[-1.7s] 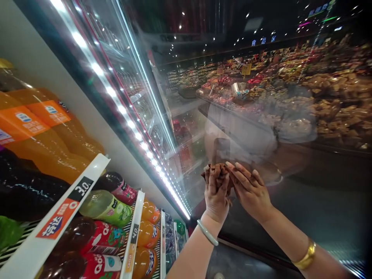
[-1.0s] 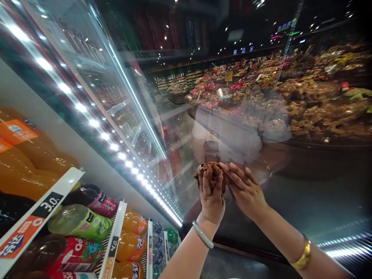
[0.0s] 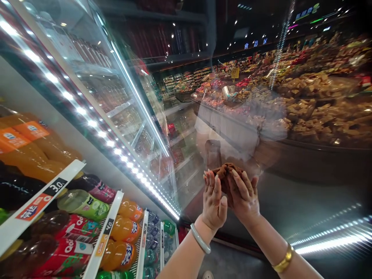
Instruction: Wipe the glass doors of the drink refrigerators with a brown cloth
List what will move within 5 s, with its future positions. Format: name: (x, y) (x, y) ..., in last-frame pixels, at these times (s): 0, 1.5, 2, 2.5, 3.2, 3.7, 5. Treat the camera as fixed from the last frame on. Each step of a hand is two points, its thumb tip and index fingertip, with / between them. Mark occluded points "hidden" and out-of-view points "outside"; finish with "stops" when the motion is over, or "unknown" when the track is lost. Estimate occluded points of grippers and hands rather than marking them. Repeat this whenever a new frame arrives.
brown cloth: (229, 178) (302, 194) (318, 198) (363, 203) (330, 214) (324, 215) hidden
left hand: (224, 200)/(217, 180) (287, 212)/(282, 188) (295, 198)/(302, 183) (309, 215)/(318, 198) (312, 223)/(313, 202) (315, 232)/(314, 210) unknown
right hand: (232, 187)/(233, 178) (307, 204)/(314, 195) (323, 207)/(320, 197) (346, 212)/outside (313, 217)/(331, 207) (316, 225)/(331, 211) unknown

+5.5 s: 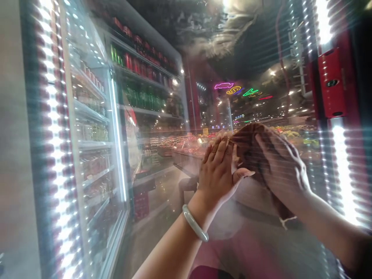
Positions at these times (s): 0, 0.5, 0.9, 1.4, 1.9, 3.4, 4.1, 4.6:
brown cloth: (255, 151) (236, 141) (213, 148) (209, 134) (190, 145) (147, 149) (138, 170) (122, 166)
left hand: (253, 173)/(235, 141) (218, 165)/(204, 140) (205, 166)/(191, 137) (188, 166)/(176, 142) (184, 157)/(170, 130) (134, 172)/(122, 145) (123, 179)/(103, 155) (111, 184)/(93, 161)
right hand: (255, 155)/(255, 131) (239, 141)/(228, 123) (214, 157)/(203, 136) (209, 138)/(198, 117) (189, 147)/(173, 127) (143, 151)/(129, 140) (129, 172)/(119, 166) (112, 165)/(100, 161)

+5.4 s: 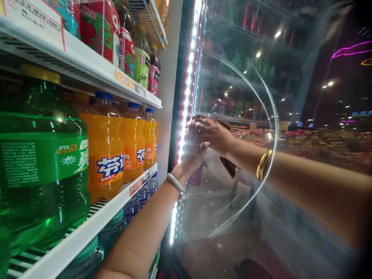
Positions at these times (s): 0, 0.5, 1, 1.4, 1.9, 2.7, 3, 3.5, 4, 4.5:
brown cloth: (215, 136) (210, 149) (220, 155) (225, 167) (259, 167) (307, 189) (353, 224) outside outside outside
left hand: (209, 144)/(201, 124) (204, 156)/(196, 133) (206, 160)/(198, 141) (208, 165)/(203, 148) (230, 174)/(220, 155) (266, 189)/(255, 165) (272, 193)/(265, 169) (311, 201)/(323, 178) (312, 199)/(332, 181) outside
right hand: (202, 136)/(193, 134) (196, 151)/(185, 145) (207, 155)/(198, 147) (216, 171)/(207, 163) (254, 178)/(242, 163) (298, 201)/(286, 183) (336, 231)/(333, 210) (366, 253)/(366, 230) outside outside

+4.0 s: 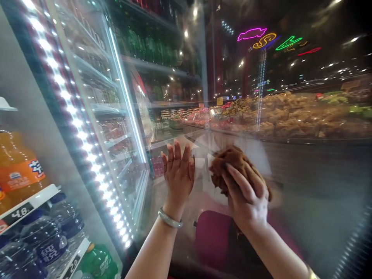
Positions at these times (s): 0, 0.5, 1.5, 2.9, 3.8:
brown cloth: (231, 169) (265, 166) hidden (316, 239) (242, 221)
left hand: (189, 161)/(187, 145) (240, 180)/(244, 164) (286, 198)/(290, 181) (258, 227)/(263, 213) (232, 265)/(228, 223)
right hand: (235, 179)/(227, 168) (273, 181)/(267, 169) unknown

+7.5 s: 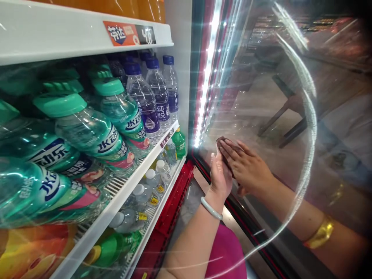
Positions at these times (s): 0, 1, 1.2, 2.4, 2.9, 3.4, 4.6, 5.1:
brown cloth: (224, 147) (271, 198) (334, 207) hidden hidden hidden hidden hidden
right hand: (227, 175)/(221, 148) (272, 221)/(260, 199) (344, 255)/(329, 219) unknown

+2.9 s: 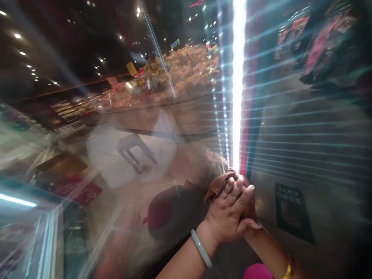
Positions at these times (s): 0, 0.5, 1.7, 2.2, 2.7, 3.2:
brown cloth: hidden (235, 176) (221, 154) (211, 130) (227, 80) outside
left hand: (262, 234)/(252, 190) (263, 213)/(250, 182) (234, 196)/(223, 155) (229, 164)/(201, 116) (239, 126)/(217, 82) (230, 33)/outside

